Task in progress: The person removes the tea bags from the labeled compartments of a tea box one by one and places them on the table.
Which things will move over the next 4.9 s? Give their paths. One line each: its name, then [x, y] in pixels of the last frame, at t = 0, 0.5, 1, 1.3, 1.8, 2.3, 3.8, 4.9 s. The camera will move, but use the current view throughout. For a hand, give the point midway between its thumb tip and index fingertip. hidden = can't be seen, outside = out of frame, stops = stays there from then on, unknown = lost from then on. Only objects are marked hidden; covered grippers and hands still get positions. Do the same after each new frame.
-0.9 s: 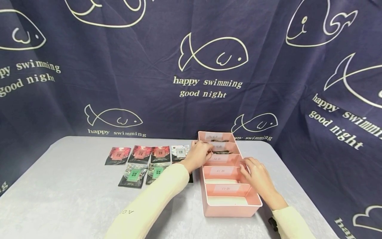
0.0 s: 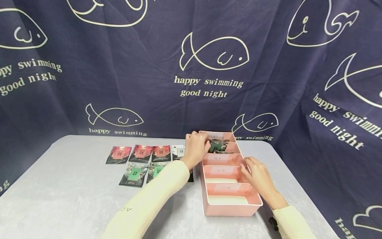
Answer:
green-label tea bag: [218, 146] [216, 140] [205, 141] [189, 145] [161, 158] [138, 164] [109, 175] [110, 174]
left hand: [212, 142] [211, 133] [198, 135] [182, 139] [154, 150] [131, 156] [105, 164] [119, 155]

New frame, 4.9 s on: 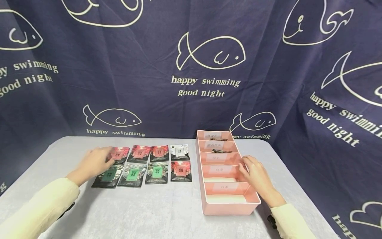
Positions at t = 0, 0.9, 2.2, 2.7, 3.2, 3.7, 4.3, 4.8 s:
left hand: [117, 156] [160, 160] [206, 151] [215, 149] [216, 153] [216, 153] [216, 153] [216, 149]

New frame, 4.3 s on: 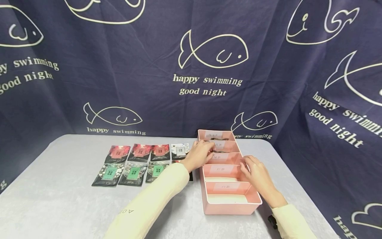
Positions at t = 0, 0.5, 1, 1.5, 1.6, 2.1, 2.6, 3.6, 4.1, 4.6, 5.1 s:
green-label tea bag: [220, 151] [220, 150] [220, 144] [215, 141] [212, 141] [192, 143] [180, 163] [187, 197] stops
left hand: [218, 153] [217, 149] [218, 141] [211, 138] [209, 138] [187, 141] [175, 159] [181, 191] [183, 191] [184, 185] [182, 185]

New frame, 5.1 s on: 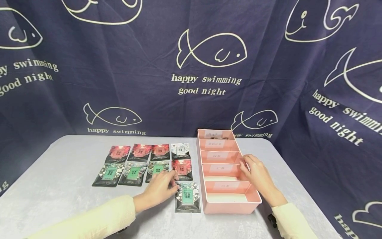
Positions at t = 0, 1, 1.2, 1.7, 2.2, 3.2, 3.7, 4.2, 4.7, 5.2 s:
left hand: [182, 185] [195, 156] [199, 151] [207, 144] [212, 141] [214, 140] [215, 141] [214, 139] [212, 138] [210, 134]

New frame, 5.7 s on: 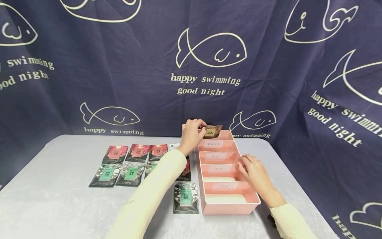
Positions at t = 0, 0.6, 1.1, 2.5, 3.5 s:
brown tea bag with yellow label: [211, 131] [207, 138] [194, 148] [158, 196] hidden
left hand: [209, 127] [204, 132] [190, 142] [155, 187] unknown

